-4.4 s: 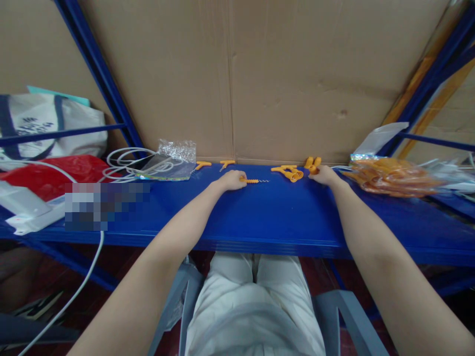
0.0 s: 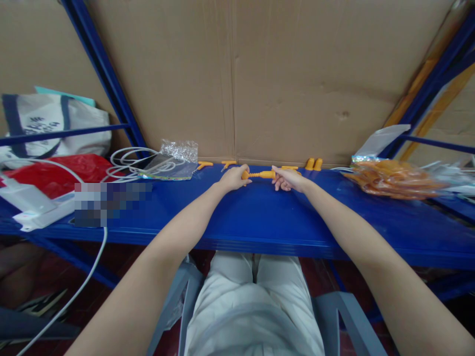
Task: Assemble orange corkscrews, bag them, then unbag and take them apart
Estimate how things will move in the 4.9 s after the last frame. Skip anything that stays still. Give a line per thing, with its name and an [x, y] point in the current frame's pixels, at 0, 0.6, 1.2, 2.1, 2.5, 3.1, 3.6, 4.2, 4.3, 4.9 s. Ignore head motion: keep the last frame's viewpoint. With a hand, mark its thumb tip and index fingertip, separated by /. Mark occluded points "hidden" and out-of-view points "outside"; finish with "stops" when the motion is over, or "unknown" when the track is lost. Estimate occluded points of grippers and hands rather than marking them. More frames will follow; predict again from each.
orange T-handle corkscrew: [252, 175] [252, 175] [251, 174] [252, 176] [252, 175] [252, 175] [253, 171] [266, 171] stops
left hand: [249, 182]/[248, 174] [249, 181]/[247, 173] [248, 181]/[246, 173] [249, 181]/[248, 174] [250, 181]/[248, 174] [249, 181]/[248, 174] [247, 178]/[248, 163] [229, 174]/[222, 164] [227, 174]/[221, 169] [231, 176]/[229, 173]
right hand: [271, 165]/[270, 180] [268, 163]/[268, 182] [266, 173]/[267, 175] [270, 163]/[270, 180] [266, 174]/[266, 173] [266, 174]/[266, 176] [267, 172]/[268, 167] [274, 175]/[272, 172] stops

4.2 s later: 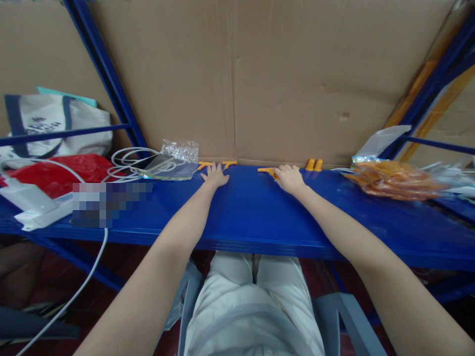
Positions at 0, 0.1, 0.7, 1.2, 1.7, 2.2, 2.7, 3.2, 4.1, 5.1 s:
orange T-handle corkscrew: [229, 164] [229, 164] [228, 165] [226, 165] [227, 165] [227, 165] [227, 165] [227, 165] [243, 177] [248, 177]
left hand: [230, 175]/[223, 165] [228, 174]/[222, 169] [231, 176]/[230, 174] [243, 178]/[243, 172] [239, 177]/[237, 171] [236, 175]/[234, 171] [235, 174]/[234, 167] [235, 174]/[240, 171] [237, 180]/[243, 171] [243, 181]/[245, 172]

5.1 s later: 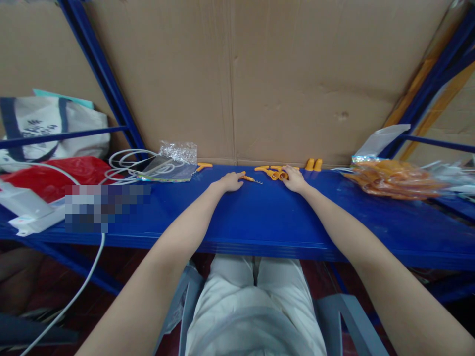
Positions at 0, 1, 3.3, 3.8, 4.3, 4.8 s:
right hand: [282, 177]/[278, 168] [271, 177]/[266, 174] [283, 177]/[283, 177] unknown

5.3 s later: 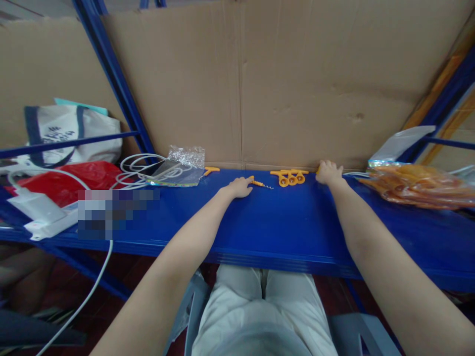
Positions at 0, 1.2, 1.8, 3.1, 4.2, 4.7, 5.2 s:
orange corkscrew sleeve: [318, 171] [319, 172] [318, 170] [325, 178] [297, 173] [290, 177] [289, 177]
right hand: [316, 174]/[318, 162] [323, 171]/[320, 166] [317, 174]/[314, 169] [316, 184]/[320, 175] [298, 177]/[288, 171] [290, 179]/[281, 175] [291, 179]/[280, 176]

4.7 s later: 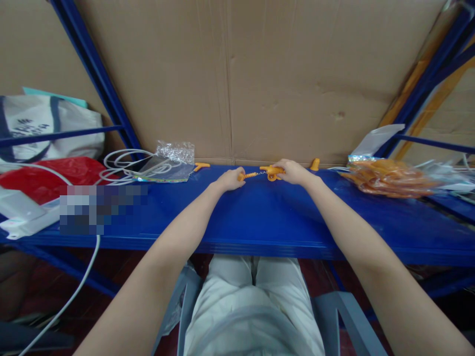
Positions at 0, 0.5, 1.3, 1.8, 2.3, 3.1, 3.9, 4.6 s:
orange corkscrew sleeve: [276, 171] [275, 172] [267, 175] stops
right hand: [277, 174]/[269, 170] [278, 174]/[268, 171] [265, 178]/[258, 174] [265, 171]/[269, 170] [265, 175]/[266, 173] [263, 170]/[266, 176] [264, 178]/[268, 173] [262, 176]/[267, 179]

